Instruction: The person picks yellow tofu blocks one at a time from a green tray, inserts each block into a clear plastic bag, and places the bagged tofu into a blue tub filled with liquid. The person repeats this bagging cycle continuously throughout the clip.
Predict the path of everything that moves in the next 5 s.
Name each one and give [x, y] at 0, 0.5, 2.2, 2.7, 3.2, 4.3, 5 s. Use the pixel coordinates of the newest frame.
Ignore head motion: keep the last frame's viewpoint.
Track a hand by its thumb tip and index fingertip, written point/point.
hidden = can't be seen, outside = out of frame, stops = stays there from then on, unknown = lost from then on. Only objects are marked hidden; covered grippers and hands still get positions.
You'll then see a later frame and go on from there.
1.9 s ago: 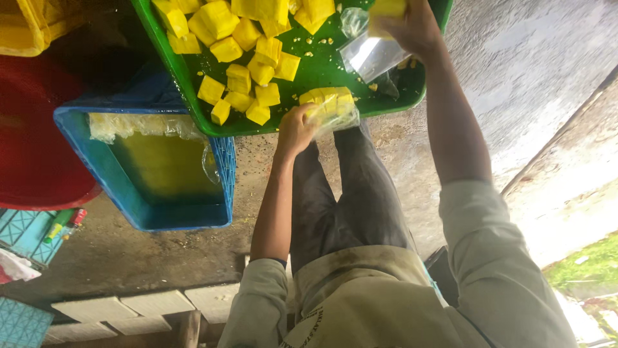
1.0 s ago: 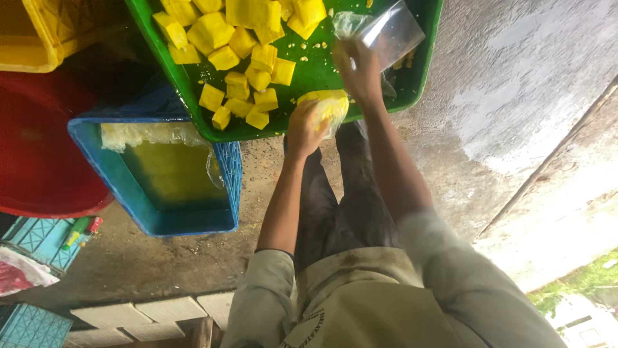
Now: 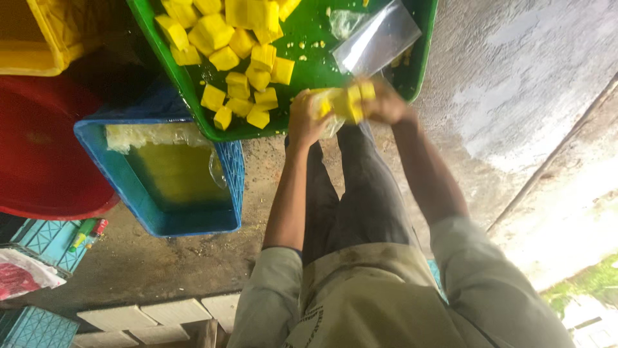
clear plastic bag of tofu: [326, 108] [326, 108] [330, 112] [330, 111] [329, 111] [332, 107] [337, 70]
clear plastic bag of tofu: [377, 40] [377, 40] [377, 40] [377, 40] [377, 40] [377, 40] [385, 21]
yellow tofu block: [355, 100] [334, 111] hidden hidden hidden hidden hidden
left hand: [338, 110]/[322, 92] [328, 98]/[329, 90] [323, 126]/[303, 106] [316, 127]/[313, 111] [313, 126]/[312, 109] [337, 118]/[338, 101] [341, 94]/[331, 66]
right hand: [342, 98]/[332, 82] [336, 113]/[331, 94] unknown

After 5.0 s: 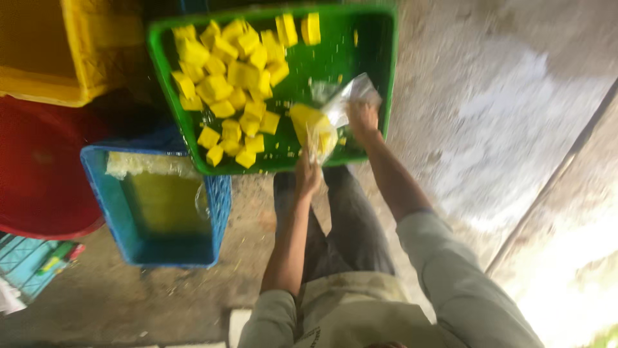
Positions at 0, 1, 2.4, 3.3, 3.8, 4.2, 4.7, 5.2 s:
clear plastic bag of tofu: [314, 130] [339, 146] [343, 180] [330, 194] [326, 113] [342, 108] stops
clear plastic bag of tofu: [350, 100] [283, 138] [344, 168] [296, 189] [287, 160] [289, 187] [281, 179] [281, 198]
yellow tofu block: [269, 122] [269, 122] [269, 122] [269, 122] [269, 122] [269, 122] [269, 122] [287, 118]
left hand: [316, 149]/[309, 127] [246, 162]/[246, 146] [350, 196]/[319, 207] [288, 210]/[261, 194] [255, 186]/[232, 171] [259, 185]/[246, 175] [269, 182]/[261, 173] [265, 197]/[258, 192]
right hand: [337, 100]/[342, 78] [347, 166]/[347, 142] [363, 215]/[366, 207] [375, 262]/[337, 229] [311, 171]/[296, 151] [286, 185]/[281, 165] [276, 176]/[268, 162] [280, 120]/[286, 105]

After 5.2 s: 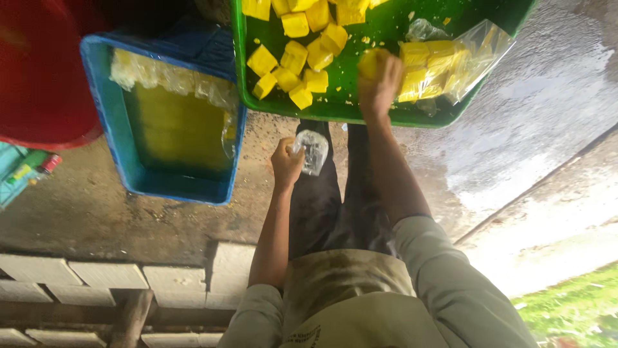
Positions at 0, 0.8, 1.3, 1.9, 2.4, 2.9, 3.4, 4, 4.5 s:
clear plastic bag of tofu: [310, 152] [294, 155] [310, 120] [360, 93] [361, 97] [365, 100] [352, 101] [359, 104] [359, 106]
yellow tofu block: [373, 65] [378, 67] [356, 84] [361, 97] hidden hidden hidden hidden hidden
yellow tofu block: [316, 80] [316, 80] [316, 80] [316, 80] [316, 80] [317, 71] [376, 90] [365, 103] hidden
left hand: [301, 150]/[294, 142] [291, 154]/[284, 147] [310, 121]/[301, 114] [342, 94]/[342, 90] [361, 99]/[350, 82] [368, 98]/[356, 78] [348, 96]/[343, 82] [353, 108]/[357, 86] [355, 107]/[365, 87]
right hand: [353, 64]/[370, 47] [368, 71]/[384, 43] [345, 92]/[351, 61] [344, 100]/[354, 80] [340, 56]/[352, 38] [311, 84]/[302, 56] [366, 93]/[357, 72] [372, 105]/[382, 83] [376, 117]/[386, 108]

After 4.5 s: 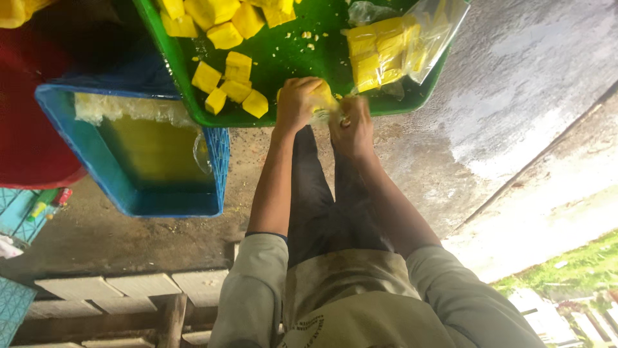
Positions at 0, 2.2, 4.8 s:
left hand: [316, 100]/[321, 78] [306, 111]/[308, 97] [321, 112]/[314, 94]
right hand: [334, 110]/[343, 99] [346, 49]/[344, 40] unknown

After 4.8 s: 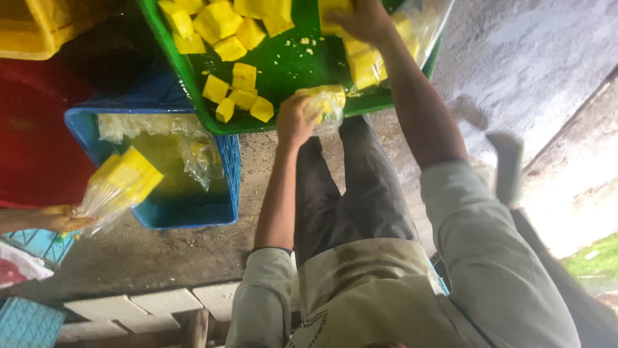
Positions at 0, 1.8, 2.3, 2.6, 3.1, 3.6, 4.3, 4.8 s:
clear plastic bag of tofu: [394, 46] [394, 46] [394, 46] [394, 46] [394, 46] [394, 46] [394, 46] [346, 35]
clear plastic bag of tofu: [323, 107] [330, 110] [325, 105] [328, 108] [324, 104] [326, 105] [323, 91] [321, 73]
yellow tofu block: hidden outside [280, 13] [304, 62] [332, 119] hidden hidden hidden
left hand: [323, 111]/[315, 94] [328, 117]/[323, 88] [331, 105]/[319, 82] [309, 109]/[302, 91] [308, 114]/[311, 112] [321, 117]/[314, 100] [321, 95]/[322, 74] [340, 92]/[341, 73]

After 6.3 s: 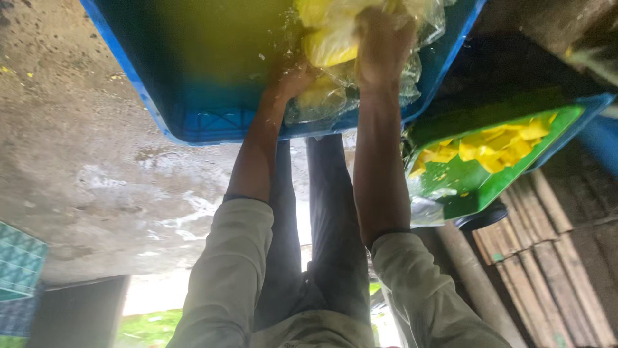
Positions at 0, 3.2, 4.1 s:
clear plastic bag of tofu: [343, 41] hidden outside
clear plastic bag of tofu: [317, 95] [353, 48] [340, 55]
left hand: [333, 60]/[328, 28] outside outside

